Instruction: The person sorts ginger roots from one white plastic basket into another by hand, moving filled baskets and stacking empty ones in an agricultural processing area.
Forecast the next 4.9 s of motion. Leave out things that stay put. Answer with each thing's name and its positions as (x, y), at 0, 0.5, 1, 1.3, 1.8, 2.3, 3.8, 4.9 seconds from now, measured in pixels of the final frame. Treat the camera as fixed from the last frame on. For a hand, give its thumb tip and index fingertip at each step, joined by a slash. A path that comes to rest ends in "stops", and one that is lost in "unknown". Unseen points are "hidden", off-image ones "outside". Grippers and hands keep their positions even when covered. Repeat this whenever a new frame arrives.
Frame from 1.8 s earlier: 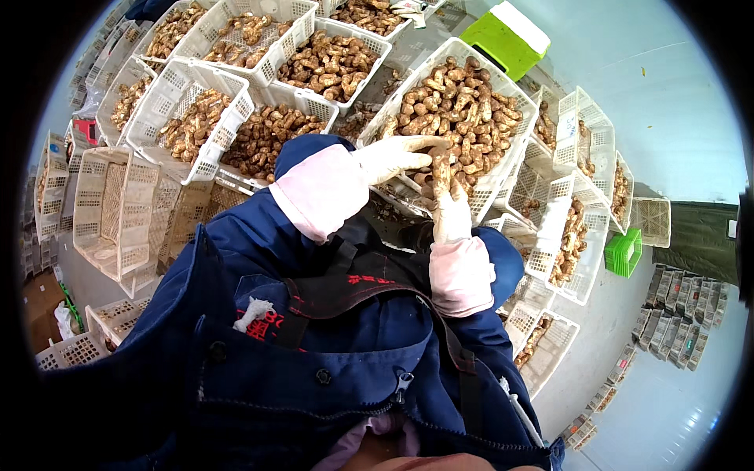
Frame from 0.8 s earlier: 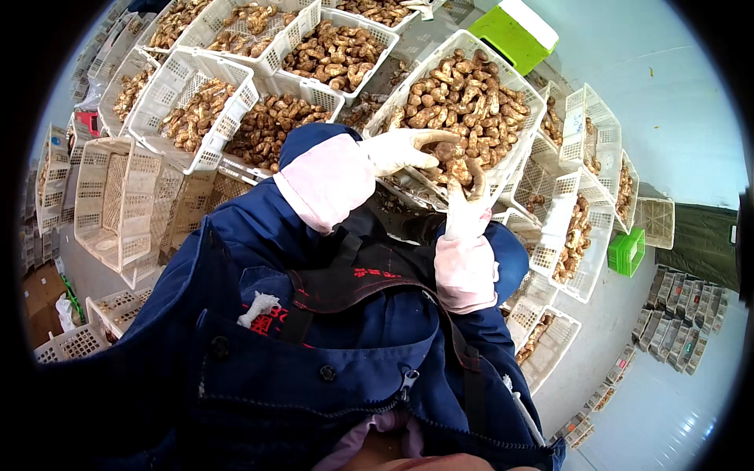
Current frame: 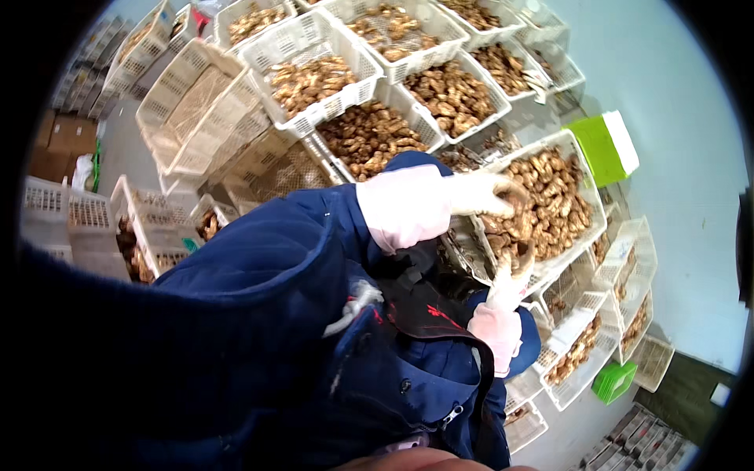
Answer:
long tan root with brown cap: (515, 203) (423, 110) hidden hidden hidden hidden hidden hidden
left hand: (509, 215)/(524, 200) (412, 94)/(420, 95) (496, 151)/(500, 152) (499, 160)/(503, 163) (499, 158)/(506, 161) (500, 164)/(505, 166) (519, 229)/(524, 218) (518, 225)/(523, 219)
right hand: (506, 252)/(530, 241) (504, 252)/(518, 240) (532, 262)/(541, 252) (529, 263)/(538, 250) (542, 265)/(550, 252) (516, 248)/(525, 231) (511, 238)/(510, 228) (499, 236)/(505, 226)

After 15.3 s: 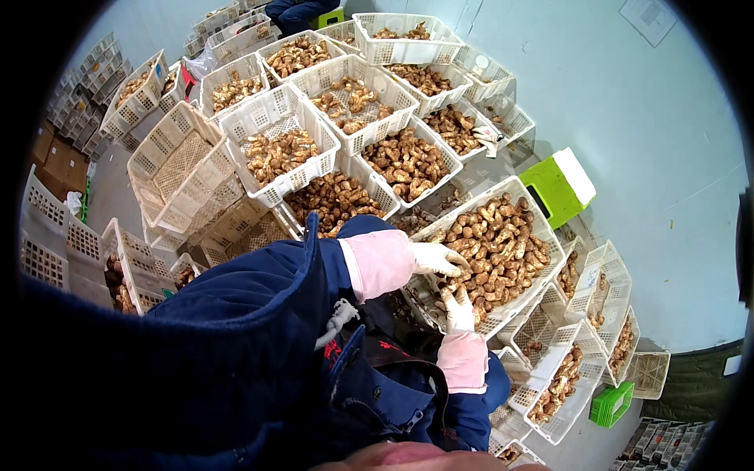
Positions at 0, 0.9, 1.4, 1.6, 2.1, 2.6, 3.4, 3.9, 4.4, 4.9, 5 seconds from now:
slender brown root: hidden hidden hidden hidden hidden (503, 232) (502, 263) (482, 265) (473, 272) (474, 284) (517, 302)
left hand: (459, 275)/(471, 267) (462, 276)/(469, 271) (460, 275)/(468, 270) (455, 262)/(463, 252) (461, 203)/(465, 198) (465, 213)/(470, 212) (477, 249)/(483, 248) (474, 248)/(475, 246) (474, 261)/(482, 251) (459, 275)/(467, 264) (460, 271)/(466, 264)
right hand: (444, 289)/(450, 277) (444, 291)/(450, 279) (444, 291)/(451, 278) (454, 286)/(460, 277) (482, 296)/(488, 282) (498, 235)/(512, 234) (501, 269)/(509, 267) (475, 273)/(486, 268) (472, 285)/(472, 278) (476, 305)/(487, 301) (512, 320)/(517, 316)

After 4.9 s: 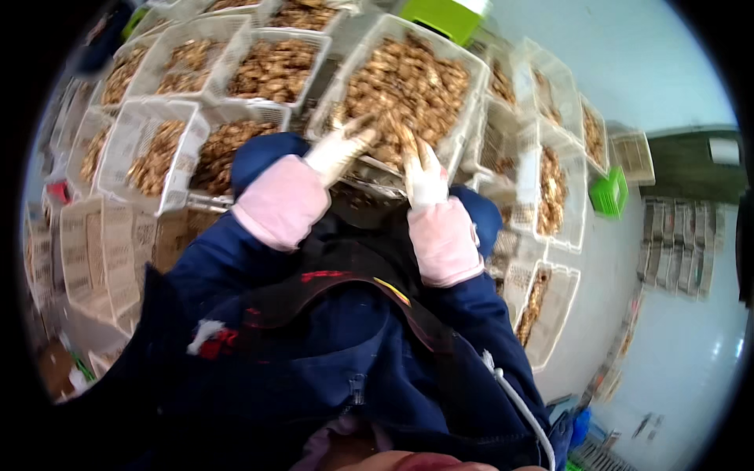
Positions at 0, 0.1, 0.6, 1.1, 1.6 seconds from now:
slender brown root: (403, 134) (459, 129) (549, 285) hidden hidden
left hand: (379, 134)/(383, 119) (377, 129)/(383, 120) (362, 115)/(369, 111) (339, 92)/(347, 90) (350, 97)/(359, 95)
right hand: (417, 153)/(428, 144) (465, 149)/(469, 143) (558, 276)/(555, 265) (428, 134)/(436, 113) (475, 131)/(482, 128)

